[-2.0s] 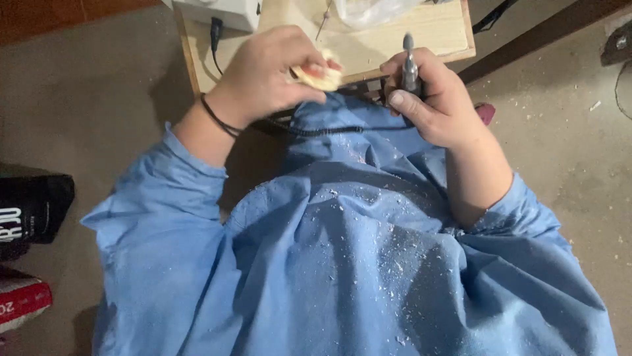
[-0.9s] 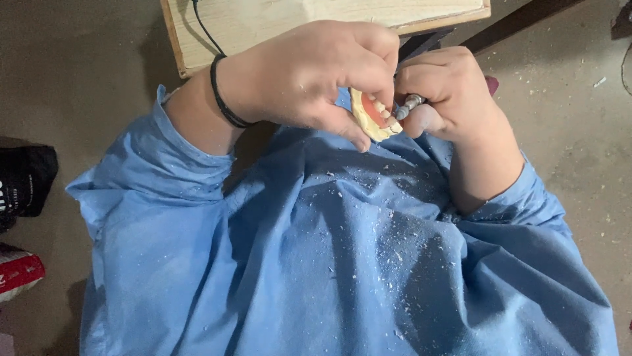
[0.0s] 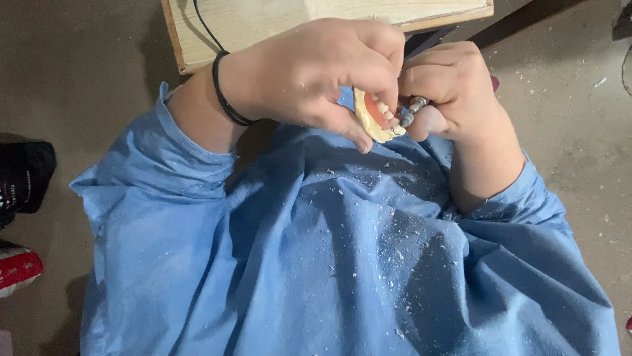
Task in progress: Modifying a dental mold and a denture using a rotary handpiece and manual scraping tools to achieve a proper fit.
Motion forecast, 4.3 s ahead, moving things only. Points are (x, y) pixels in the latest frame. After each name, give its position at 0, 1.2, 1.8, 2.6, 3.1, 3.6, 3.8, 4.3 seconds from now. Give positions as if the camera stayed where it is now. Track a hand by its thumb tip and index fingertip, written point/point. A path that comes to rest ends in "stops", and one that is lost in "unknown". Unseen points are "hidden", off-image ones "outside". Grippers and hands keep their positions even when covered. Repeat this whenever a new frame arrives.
yellow dental mold with pink denture: (377, 118) (375, 121) (376, 117) (395, 82) (394, 79) (395, 85) (393, 94) (394, 94)
black rotary handpiece: (419, 104) (415, 105) (418, 101) (463, 79) (470, 79) (471, 72) (458, 75) (454, 80)
left hand: (372, 154)/(387, 115) (368, 156)/(383, 117) (371, 151)/(384, 113) (392, 123)/(409, 69) (403, 115)/(411, 64) (397, 116)/(404, 73) (399, 129)/(405, 82) (401, 125)/(403, 82)
right hand: (423, 135)/(404, 103) (420, 141)/(404, 101) (413, 129)/(412, 97) (408, 127)/(439, 47) (407, 88)/(426, 50) (439, 97)/(445, 64) (417, 105)/(458, 73) (415, 100)/(458, 73)

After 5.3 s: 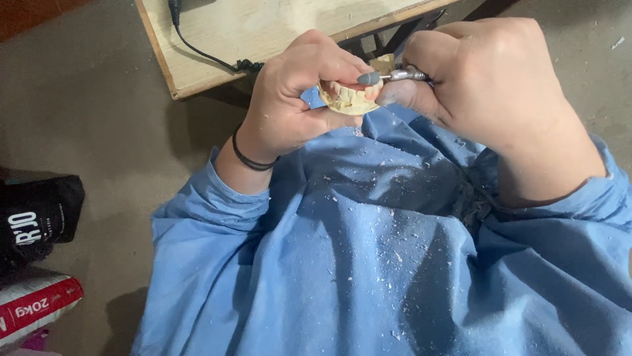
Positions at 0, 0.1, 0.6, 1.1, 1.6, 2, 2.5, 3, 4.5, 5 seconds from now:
yellow dental mold with pink denture: (352, 95) (351, 95) (351, 95) (351, 95) (350, 94) (350, 96) (351, 95) (350, 93) (341, 87) (343, 87)
black rotary handpiece: (415, 74) (415, 74) (415, 74) (416, 72) (415, 73) (413, 74) (413, 77) (418, 70) (399, 72) (399, 74)
left hand: (370, 123)/(361, 84) (369, 122)/(360, 83) (368, 120)/(358, 83) (369, 124)/(360, 85) (369, 121)/(359, 83) (370, 124)/(359, 87) (368, 123)/(359, 84) (372, 122)/(360, 83) (369, 79)/(347, 73) (362, 83)/(350, 72)
right hand: (380, 95)/(439, 74) (379, 94)/(436, 73) (378, 93)/(431, 72) (378, 94)/(430, 68) (375, 91)/(424, 67) (379, 94)/(415, 64) (374, 92)/(435, 75) (378, 89)/(417, 62) (360, 93)/(429, 78) (358, 87)/(429, 77)

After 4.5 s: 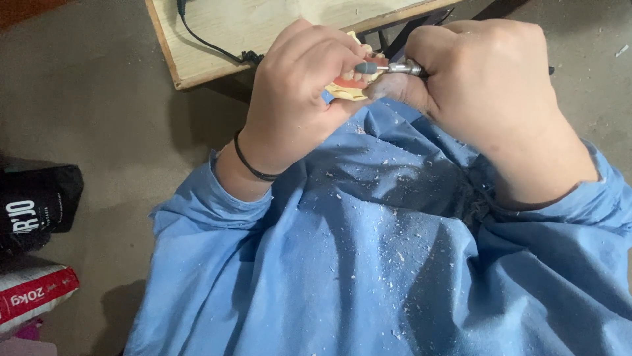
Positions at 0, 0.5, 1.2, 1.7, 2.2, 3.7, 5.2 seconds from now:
yellow dental mold with pink denture: (352, 79) (354, 80) (354, 80) (353, 81) (353, 79) (382, 99) (384, 111)
black rotary handpiece: (410, 67) (409, 69) (409, 71) (409, 71) (408, 71) (454, 90) (455, 109)
left hand: (380, 72)/(359, 66) (373, 77)/(362, 65) (384, 78)/(360, 65) (389, 78)/(361, 71) (384, 76)/(361, 66) (377, 125)/(378, 89) (376, 138)/(379, 107)
right hand: (369, 87)/(439, 74) (368, 81)/(439, 74) (371, 84)/(438, 75) (369, 93)/(440, 79) (366, 87)/(438, 77) (397, 121)/(400, 76) (403, 127)/(407, 83)

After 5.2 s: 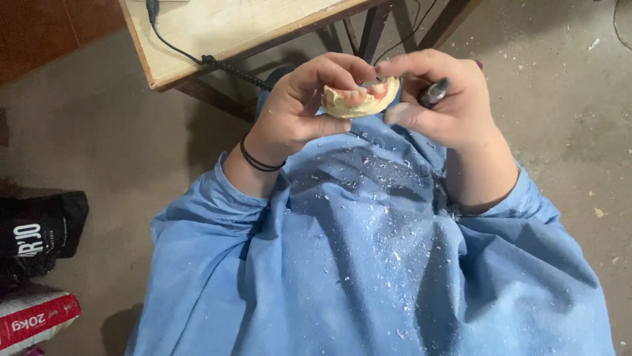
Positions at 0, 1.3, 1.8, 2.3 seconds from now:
yellow dental mold with pink denture: (360, 97) outside (209, 4) (209, 4)
black rotary handpiece: (433, 94) (381, 99) outside outside
left hand: (355, 125)/(354, 92) (225, 14)/(221, 5) outside outside
right hand: (384, 116)/(384, 73) (375, 106)/(385, 106) (269, 27)/(280, 10) outside

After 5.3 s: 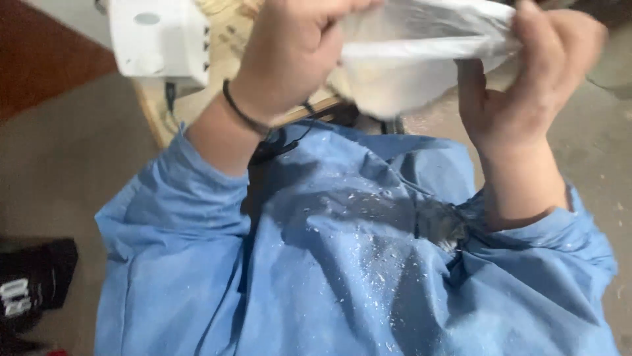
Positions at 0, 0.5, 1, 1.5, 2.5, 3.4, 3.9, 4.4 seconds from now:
white translucent plastic bag: (425, 54) (539, 142) outside outside hidden hidden hidden hidden
translucent plastic bag with dental cast: hidden outside outside outside hidden hidden hidden (312, 41)
left hand: (349, 10)/(378, 3) (532, 163)/(580, 96) (459, 132)/(468, 109) (447, 112)/(451, 89) (448, 103)/(442, 70) unknown
right hand: (474, 50)/(527, 7) (527, 130)/(524, 96) outside unknown

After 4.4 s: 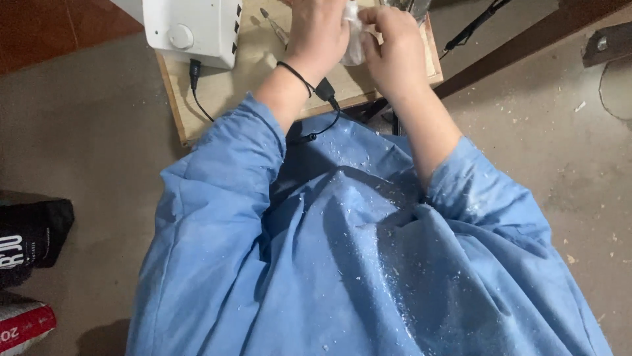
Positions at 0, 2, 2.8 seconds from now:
translucent plastic bag with dental cast: (354, 35) (358, 52) (350, 54)
right hand: (371, 37)/(365, 19) (387, 67)/(390, 22) (352, 79)/(366, 17)

